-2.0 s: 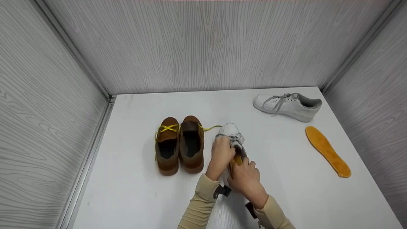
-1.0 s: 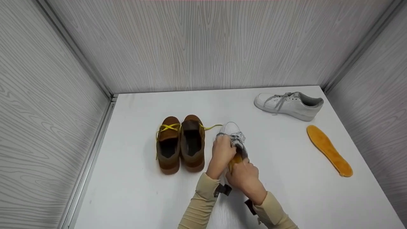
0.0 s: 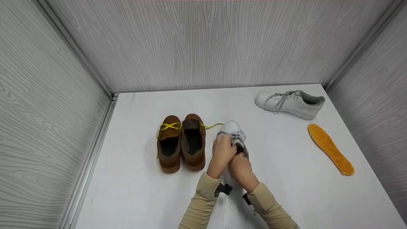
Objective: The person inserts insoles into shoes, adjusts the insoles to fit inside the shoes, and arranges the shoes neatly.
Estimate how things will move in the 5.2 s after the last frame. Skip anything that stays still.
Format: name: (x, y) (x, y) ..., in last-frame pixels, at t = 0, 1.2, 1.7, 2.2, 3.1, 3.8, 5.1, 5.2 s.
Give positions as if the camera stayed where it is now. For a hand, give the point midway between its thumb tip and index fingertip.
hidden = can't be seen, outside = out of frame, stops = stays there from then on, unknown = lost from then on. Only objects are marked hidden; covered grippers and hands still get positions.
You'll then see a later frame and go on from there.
white sneaker with grey laces: (235, 148) (235, 148) (235, 148) (235, 150) (235, 153) (230, 150) (219, 136) (219, 136)
orange insole: hidden hidden hidden hidden (238, 164) (232, 161) (222, 146) (222, 145)
left hand: (228, 143) (228, 143) (228, 143) (229, 143) (228, 156) (221, 154) (212, 140) (212, 140)

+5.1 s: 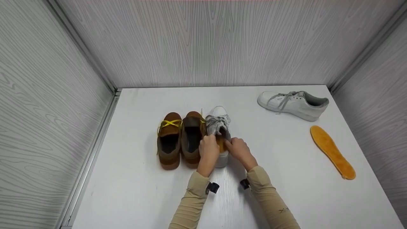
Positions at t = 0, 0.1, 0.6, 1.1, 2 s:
left hand: (212, 139) (212, 138) (212, 136) (212, 135) (245, 124)
right hand: (225, 142) (226, 141) (225, 139) (241, 131) (310, 108)

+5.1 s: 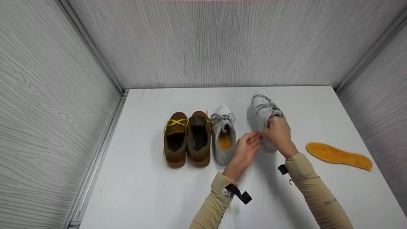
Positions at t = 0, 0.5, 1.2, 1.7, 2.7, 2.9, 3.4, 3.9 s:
white sneaker with grey laces: (267, 118) (262, 127) (255, 132) (251, 134) stops
left hand: (253, 129) (247, 135) (245, 141) (244, 143) (246, 133) (246, 132) (250, 135) (249, 129)
right hand: (267, 125) (257, 135) (250, 141) (245, 143) (246, 137) (249, 133) (254, 131) (256, 134)

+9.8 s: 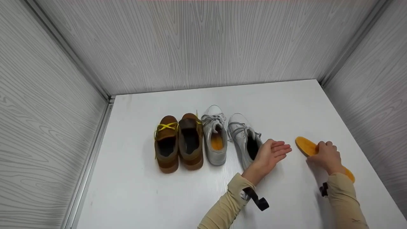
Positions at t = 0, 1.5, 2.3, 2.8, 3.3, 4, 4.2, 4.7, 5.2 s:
orange insole: (325, 159) (307, 155) (299, 152) (283, 153) (276, 156) (276, 167) (275, 172) (271, 171) (265, 167)
left hand: (279, 139) (280, 136) (278, 134) (272, 135) (265, 135) (247, 126) (247, 129) (245, 130) (244, 130)
right hand: (310, 152) (295, 141) (288, 138) (274, 142) (267, 144) (262, 150) (261, 155) (259, 161) (253, 154)

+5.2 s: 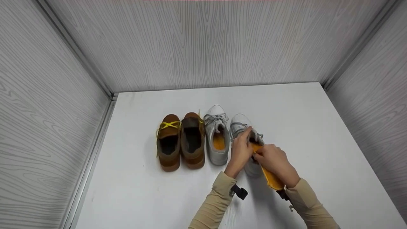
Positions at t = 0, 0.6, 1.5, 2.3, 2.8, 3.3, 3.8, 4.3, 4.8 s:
orange insole: (267, 167) (258, 156) (255, 152) (257, 151) (256, 151) (256, 151) (255, 151) hidden hidden

